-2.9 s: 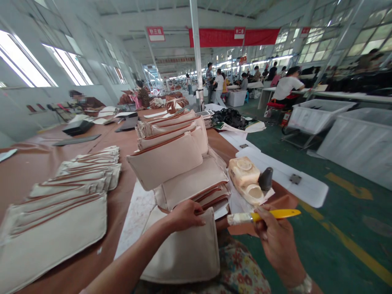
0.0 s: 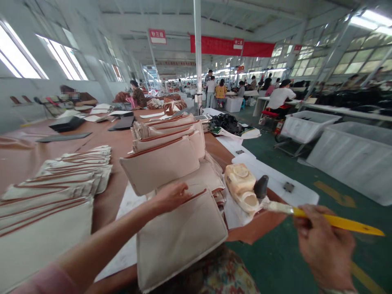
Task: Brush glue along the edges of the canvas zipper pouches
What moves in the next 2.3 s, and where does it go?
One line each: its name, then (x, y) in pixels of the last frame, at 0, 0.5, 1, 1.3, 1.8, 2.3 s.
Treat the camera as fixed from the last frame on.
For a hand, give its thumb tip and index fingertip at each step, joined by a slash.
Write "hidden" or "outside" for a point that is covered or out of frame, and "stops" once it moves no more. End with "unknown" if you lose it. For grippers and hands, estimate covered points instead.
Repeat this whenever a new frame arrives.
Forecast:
yellow-handled glue brush: (322, 218) (262, 200) (284, 213) (281, 220) (251, 210) (276, 209)
cream canvas zipper pouch: (181, 237) (184, 240) (183, 243) (188, 250) (193, 266) (197, 272)
left hand: (189, 194)/(185, 193) (197, 203)/(195, 205) (201, 208)/(195, 213) (201, 211)/(198, 215) (211, 231)/(210, 237) (207, 236)/(206, 240)
right hand: (306, 207)/(303, 212) (255, 196)/(257, 200) (271, 208)/(271, 208) (266, 214)/(266, 215) (240, 203)/(242, 209) (258, 200)/(258, 204)

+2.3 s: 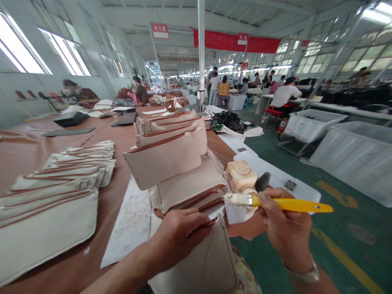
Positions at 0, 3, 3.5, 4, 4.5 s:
yellow-handled glue brush: (279, 203) hidden hidden (337, 231) (272, 221)
cream canvas zipper pouch: (199, 261) hidden hidden hidden (36, 251)
cream canvas zipper pouch: (164, 160) (168, 162) (168, 165) (182, 202) (202, 259)
left hand: (209, 228)/(208, 232) (181, 147)/(175, 142) (180, 148)/(176, 144) (191, 185)/(185, 182) (207, 238)/(202, 236)

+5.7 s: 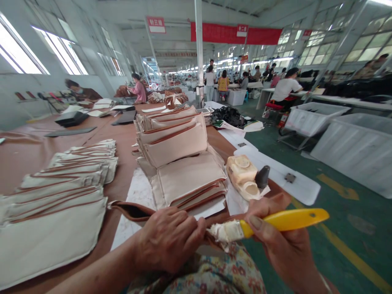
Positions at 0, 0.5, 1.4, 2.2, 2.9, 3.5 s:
yellow-handled glue brush: (269, 224) (280, 250) hidden (276, 207) (248, 180) (241, 183)
cream canvas zipper pouch: (156, 222) (149, 231) (234, 169) (181, 204) (185, 218) (190, 223)
left hand: (199, 236)/(206, 225) (197, 237)/(200, 226) (216, 156)/(209, 156) (188, 173)/(187, 172) (203, 191)/(205, 191) (208, 204)/(210, 207)
right hand: (254, 219)/(254, 232) (256, 238)/(257, 254) unknown

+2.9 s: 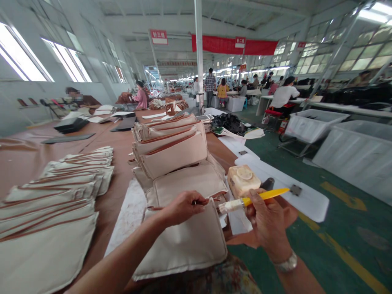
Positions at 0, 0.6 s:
yellow-handled glue brush: (254, 198) (246, 202)
cream canvas zipper pouch: (183, 241) (189, 250)
left hand: (204, 209)/(206, 208) (209, 226)/(212, 229)
right hand: (250, 193)/(252, 201) (239, 194)/(240, 204)

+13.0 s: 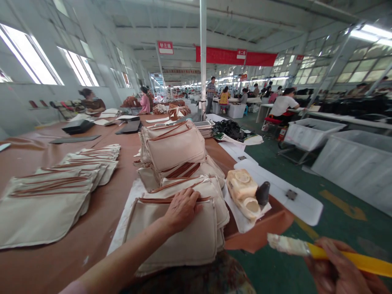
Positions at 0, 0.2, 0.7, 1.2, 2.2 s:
yellow-handled glue brush: (331, 255) (334, 240) (249, 205) (245, 207) (261, 202)
cream canvas zipper pouch: (175, 234) (172, 233) (176, 240) (185, 255) (178, 221)
left hand: (200, 207)/(199, 200) (203, 203)/(200, 202) (206, 212)/(212, 213) (211, 217)/(217, 219) (200, 196)/(198, 198)
right hand: (324, 241)/(321, 246) (319, 228)/(318, 230) (241, 199)/(241, 205) (238, 201)/(237, 206) (254, 199)/(257, 203)

